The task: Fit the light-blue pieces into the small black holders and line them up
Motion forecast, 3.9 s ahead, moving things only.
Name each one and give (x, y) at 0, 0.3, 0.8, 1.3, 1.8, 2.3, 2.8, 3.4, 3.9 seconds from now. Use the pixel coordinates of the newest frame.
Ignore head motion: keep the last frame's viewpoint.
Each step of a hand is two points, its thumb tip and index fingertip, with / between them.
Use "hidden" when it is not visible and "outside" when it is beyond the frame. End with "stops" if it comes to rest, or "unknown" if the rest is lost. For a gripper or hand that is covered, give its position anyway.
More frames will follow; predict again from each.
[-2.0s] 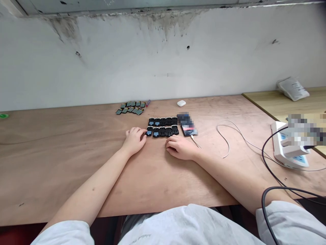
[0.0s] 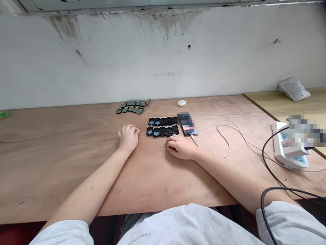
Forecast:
left hand: (138, 131)/(139, 132) (143, 131)/(144, 132) (143, 132)/(146, 131) (143, 132)/(146, 132) (143, 133)/(145, 134) (147, 138)/(148, 140) stops

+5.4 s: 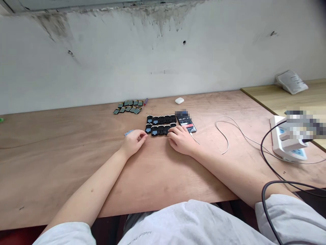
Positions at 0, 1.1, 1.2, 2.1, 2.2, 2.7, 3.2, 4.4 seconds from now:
small black holder: (173, 127) (175, 138) (175, 138) (163, 146) (164, 146) (163, 146) (163, 146) (144, 121)
small black holder: (173, 118) (176, 127) stops
left hand: (146, 135)/(146, 136) (146, 135)/(146, 135) (146, 135)/(146, 135) (162, 149)/(162, 149) (162, 148)/(162, 149) (160, 151)/(165, 149) (160, 150)/(165, 147) (140, 126)/(144, 122)
right hand: (170, 139)/(168, 138) (169, 140)/(174, 137) (169, 141)/(174, 141) (166, 150)/(165, 149) (165, 150)/(165, 149) (166, 150)/(165, 149) (166, 150)/(164, 148) (170, 142)/(166, 141)

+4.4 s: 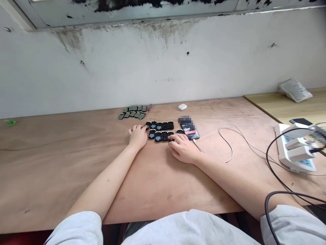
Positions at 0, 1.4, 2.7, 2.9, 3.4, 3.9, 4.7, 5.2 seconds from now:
small black holder: (180, 133) (166, 154) (169, 148) (169, 148) (169, 149) (169, 149) (160, 135) (145, 133)
light-blue piece: hidden (138, 137) (166, 151) hidden hidden hidden (158, 136) (144, 134)
left hand: (144, 131)/(148, 127) (138, 138)/(138, 136) (165, 148)/(167, 149) (165, 148)/(169, 149) (164, 154)/(170, 150) (165, 155)/(169, 150) (156, 141)/(159, 138) (145, 136)/(144, 135)
right hand: (173, 148)/(170, 148) (169, 161)/(165, 155) (170, 153)/(168, 149) (170, 153)/(168, 149) (171, 153)/(167, 147) (170, 153)/(167, 148) (173, 148)/(169, 140) (174, 148)/(170, 144)

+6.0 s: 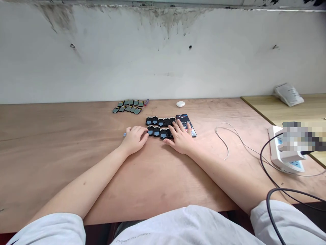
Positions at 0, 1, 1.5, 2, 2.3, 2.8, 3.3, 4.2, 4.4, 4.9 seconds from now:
small black holder: hidden hidden (167, 149) (160, 153) stops
small black holder: (172, 121) (176, 131) stops
left hand: (147, 134)/(147, 132) (128, 134)/(130, 130) (129, 135)/(134, 132) (129, 136)/(135, 135) (130, 136)/(134, 135) stops
right hand: (164, 139)/(169, 127) (169, 139)/(174, 140) (163, 161)/(166, 158) (164, 160)/(160, 153) (165, 158)/(160, 153) stops

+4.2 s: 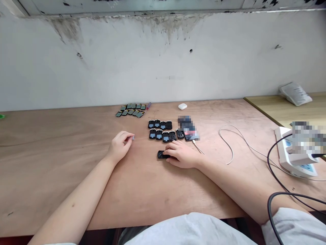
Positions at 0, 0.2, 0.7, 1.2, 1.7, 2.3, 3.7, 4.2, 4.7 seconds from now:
light-blue piece: (133, 137) (133, 138) hidden hidden hidden (155, 151) hidden hidden (159, 154)
left hand: (132, 138)/(135, 136) (132, 138)/(134, 137) (133, 139)/(135, 138) (133, 139)/(136, 138) (148, 148)/(151, 148) (154, 150)/(156, 152) (158, 159)/(162, 156) (157, 158)/(164, 154) (157, 157)/(163, 153)

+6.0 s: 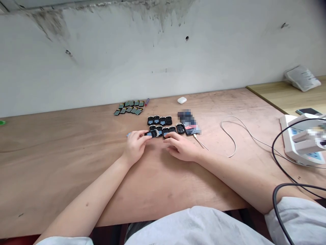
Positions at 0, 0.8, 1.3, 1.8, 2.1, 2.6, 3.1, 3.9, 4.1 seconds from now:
small black holder: (153, 133) (145, 120) (150, 120) stops
small black holder: (180, 129) (180, 129) (180, 129) (180, 128) (179, 129) (174, 145) (165, 148) (169, 149) (170, 149)
light-blue piece: (150, 135) (144, 122) (150, 122) stops
light-blue piece: hidden hidden hidden hidden (133, 134) (146, 139) (162, 142) hidden hidden
left hand: (146, 139)/(151, 138) (144, 124)/(145, 122) (144, 128)/(149, 122) (133, 133)/(132, 131) (132, 132)/(133, 132) (144, 142)/(146, 141) (162, 141)/(162, 142) (166, 154)/(169, 152) (166, 153)/(170, 153)
right hand: (169, 148)/(163, 143) (168, 151)/(166, 152) (169, 151)/(166, 151) (174, 135)/(177, 129) (174, 136)/(177, 135) (171, 151)/(174, 151) (171, 152)/(165, 149) (172, 153)/(170, 150) (173, 153)/(170, 150)

